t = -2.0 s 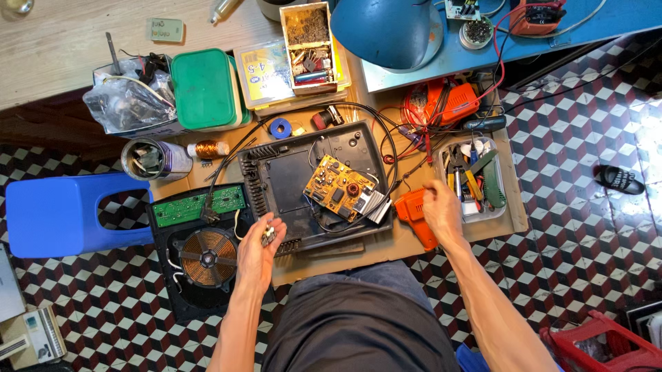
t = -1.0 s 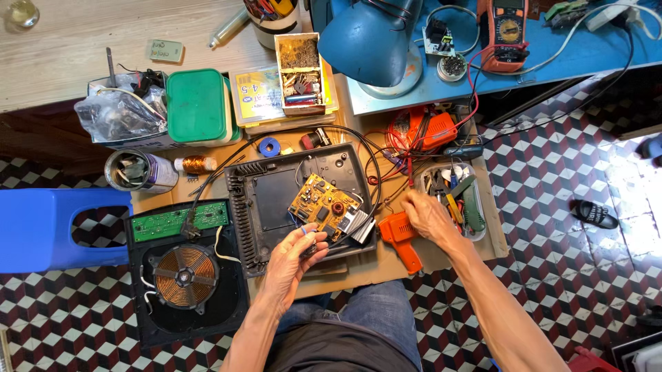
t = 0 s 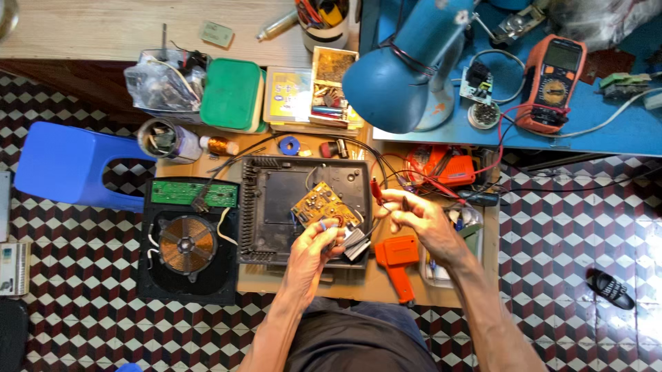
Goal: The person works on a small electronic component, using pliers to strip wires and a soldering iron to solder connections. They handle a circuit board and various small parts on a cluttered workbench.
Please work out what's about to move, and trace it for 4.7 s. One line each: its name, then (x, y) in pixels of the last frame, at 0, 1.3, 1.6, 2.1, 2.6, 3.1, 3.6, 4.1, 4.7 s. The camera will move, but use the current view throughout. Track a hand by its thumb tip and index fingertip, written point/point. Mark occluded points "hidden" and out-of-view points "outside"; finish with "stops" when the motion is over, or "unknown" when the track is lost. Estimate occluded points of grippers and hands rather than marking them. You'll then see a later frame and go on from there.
small metal electronic component: (334, 230) (331, 209) (336, 207) (334, 214) (329, 214) (330, 212) (332, 202) (326, 187) (340, 212)
red alligator clip lead: (376, 191) (360, 197) (372, 192) (350, 195) (351, 192) (352, 191) (348, 197) (346, 190) (349, 211)
black alligator clip lead: hidden hidden hidden hidden hidden hidden hidden (374, 181) (362, 201)
left hand: (331, 230)/(335, 222) (326, 190)/(339, 190) (330, 189)/(341, 188) (340, 191)/(345, 187) (335, 190)/(343, 187) (336, 190)/(343, 188) (333, 184)/(338, 181) (316, 175)/(330, 162) (344, 193)/(351, 192)
right hand: (394, 212)/(381, 195) (356, 208)/(356, 196) (364, 200)/(372, 192) (349, 205)/(349, 194) (355, 204)/(348, 196) (355, 203)/(349, 195) (348, 226)/(358, 191) (384, 199)/(382, 185) (365, 207)/(367, 197)

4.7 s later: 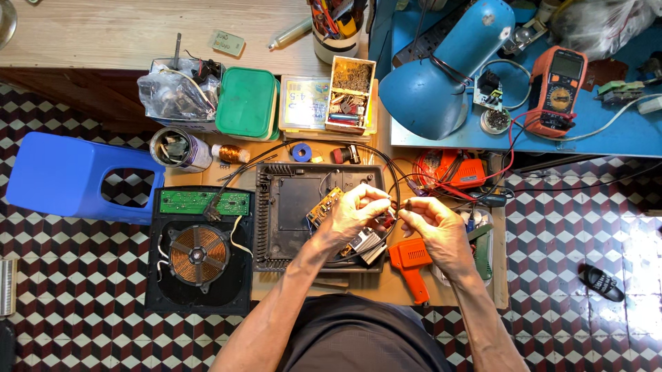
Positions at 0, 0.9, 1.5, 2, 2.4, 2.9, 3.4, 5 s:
small metal electronic component: (379, 219) (381, 221) (383, 223) (380, 209) (353, 191) (340, 201) (330, 194) (350, 238)
red alligator clip lead: (388, 218) (387, 222) (373, 217) (362, 214) (353, 211) (343, 208) hidden (359, 244)
black alligator clip lead: (399, 208) (399, 204) (400, 205) (395, 206) (378, 206) (372, 200) hidden hidden
left hand: (384, 201)/(387, 199) (389, 202)/(392, 201) (392, 205)/(395, 205) (378, 200)/(384, 192) (348, 198)/(349, 190) (329, 199)/(333, 191) (327, 198)/(328, 189) (351, 238)/(351, 230)
right hand: (404, 214)/(404, 204) (399, 215)/(400, 206) (399, 215)/(401, 207) (398, 216)/(399, 202) (378, 219)/(380, 197) (388, 217)/(392, 187) (429, 252)/(430, 238) (634, 74)/(599, 82)

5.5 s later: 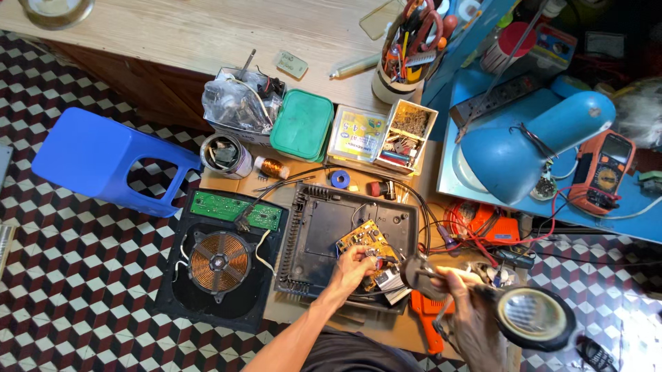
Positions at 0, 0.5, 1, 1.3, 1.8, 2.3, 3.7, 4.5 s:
helping-hands magnifier stand: (486, 298) (465, 303) (417, 271) (421, 223) (401, 217) (406, 138) (390, 145) (390, 145)
two-compartment box of small parts: (405, 136) (405, 136) (407, 142) (398, 139) (368, 133) (357, 117) (351, 124) (351, 124)
left hand: (373, 260)/(370, 251) (370, 233)/(362, 221) (383, 145)/(384, 157) (370, 134)/(365, 136) (351, 133)/(347, 133) (339, 131)/(333, 123) (341, 267)/(336, 269) (333, 266)/(328, 256)
right hand: (452, 277)/(442, 271) (433, 284)/(429, 275) (385, 258)/(392, 255) (390, 212)/(399, 210) (377, 206)/(375, 193) (417, 129)/(410, 126) (379, 292)/(379, 286) (393, 269)/(398, 258)

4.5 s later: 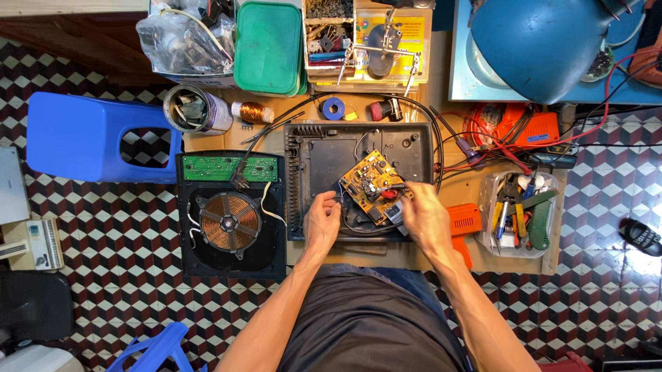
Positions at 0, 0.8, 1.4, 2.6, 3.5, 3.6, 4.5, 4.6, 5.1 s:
small metal electronic component: (370, 190) (413, 119) (414, 89) (422, 97) (446, 106) (447, 104) (449, 107) (448, 107) (445, 112)
red alligator clip lead: (389, 193) hidden hidden (430, 116) (424, 138) (424, 137) (427, 139) (426, 140) (425, 147)
left hand: (339, 205)/(332, 195) (394, 123)/(411, 113) (405, 93)/(411, 79) (403, 74)/(400, 69) (407, 80)/(405, 75) (408, 80)/(406, 76) (411, 91)/(410, 99) (415, 103)/(415, 103) (435, 100)/(442, 98)
right hand: (403, 200)/(408, 186) (419, 135)/(425, 120) (409, 110)/(426, 83) (415, 108)/(432, 89) (461, 103)/(445, 94) (462, 103)/(447, 93) (463, 106)/(450, 99) (462, 106)/(450, 101) (458, 113)/(445, 105)

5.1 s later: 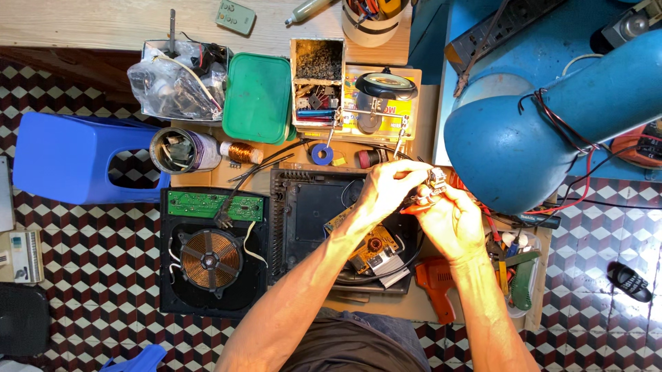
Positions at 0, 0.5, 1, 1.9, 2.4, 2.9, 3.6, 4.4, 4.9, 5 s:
small metal electronic component: (434, 181) (435, 184) (412, 180) (402, 181) (401, 181) (393, 176) (396, 175) (405, 174) (415, 177) (415, 177)
red alligator clip lead: (414, 209) (413, 209) (412, 204) (410, 194) (409, 193) (405, 187) hidden hidden (408, 196) (408, 196)
left hand: (423, 174)/(431, 170) (427, 174)/(430, 173) (399, 166)/(412, 169) (394, 174)/(401, 166) (390, 174)/(395, 165) (376, 168)/(386, 163) (380, 167)/(387, 161) (393, 173)/(400, 162) (410, 173)/(410, 163) (409, 171)/(411, 163)
right hand: (447, 185)/(433, 177) (449, 183)/(431, 176) (407, 194)/(418, 181) (393, 194)/(409, 178) (393, 196)/(411, 175) (399, 197)/(414, 175) (399, 189)/(410, 170) (418, 182)/(412, 174) (431, 181)/(417, 174) (431, 180)/(417, 174)

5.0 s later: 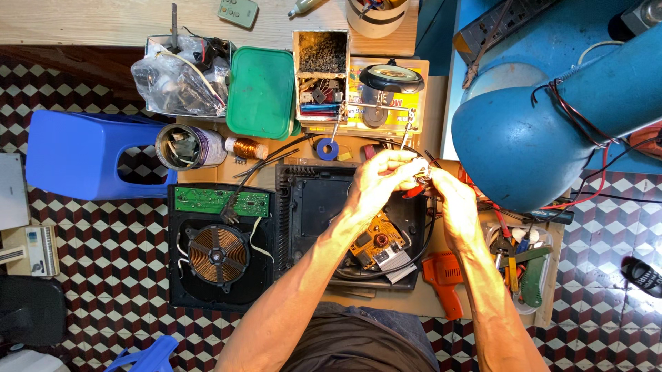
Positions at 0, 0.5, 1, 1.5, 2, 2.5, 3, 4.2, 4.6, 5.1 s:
small metal electronic component: (421, 172) (421, 171) (420, 169) (423, 167) (427, 171) (423, 169) (420, 171) (418, 190) (417, 186) (421, 183)
red alligator clip lead: (414, 191) (412, 192) (413, 190) (414, 190) (414, 189) (413, 192) (412, 193) (422, 178) (425, 176) (429, 175)
left hand: (414, 166)/(416, 157) (414, 164)/(416, 155) (410, 162)/(415, 152) (411, 167)/(418, 153) (416, 172)/(421, 155) (412, 170)/(416, 154) (411, 169)/(414, 151) (416, 202)/(415, 183) (413, 197)/(414, 178) (413, 191)/(415, 171)
right hand: (437, 175)/(422, 169) (438, 176)/(425, 171) (435, 176)/(424, 171) (440, 175)/(426, 170) (442, 176)/(426, 170) (439, 178)/(427, 173) (435, 178)/(423, 172) (421, 201)/(432, 186) (421, 195)/(434, 181) (422, 191)/(438, 174)

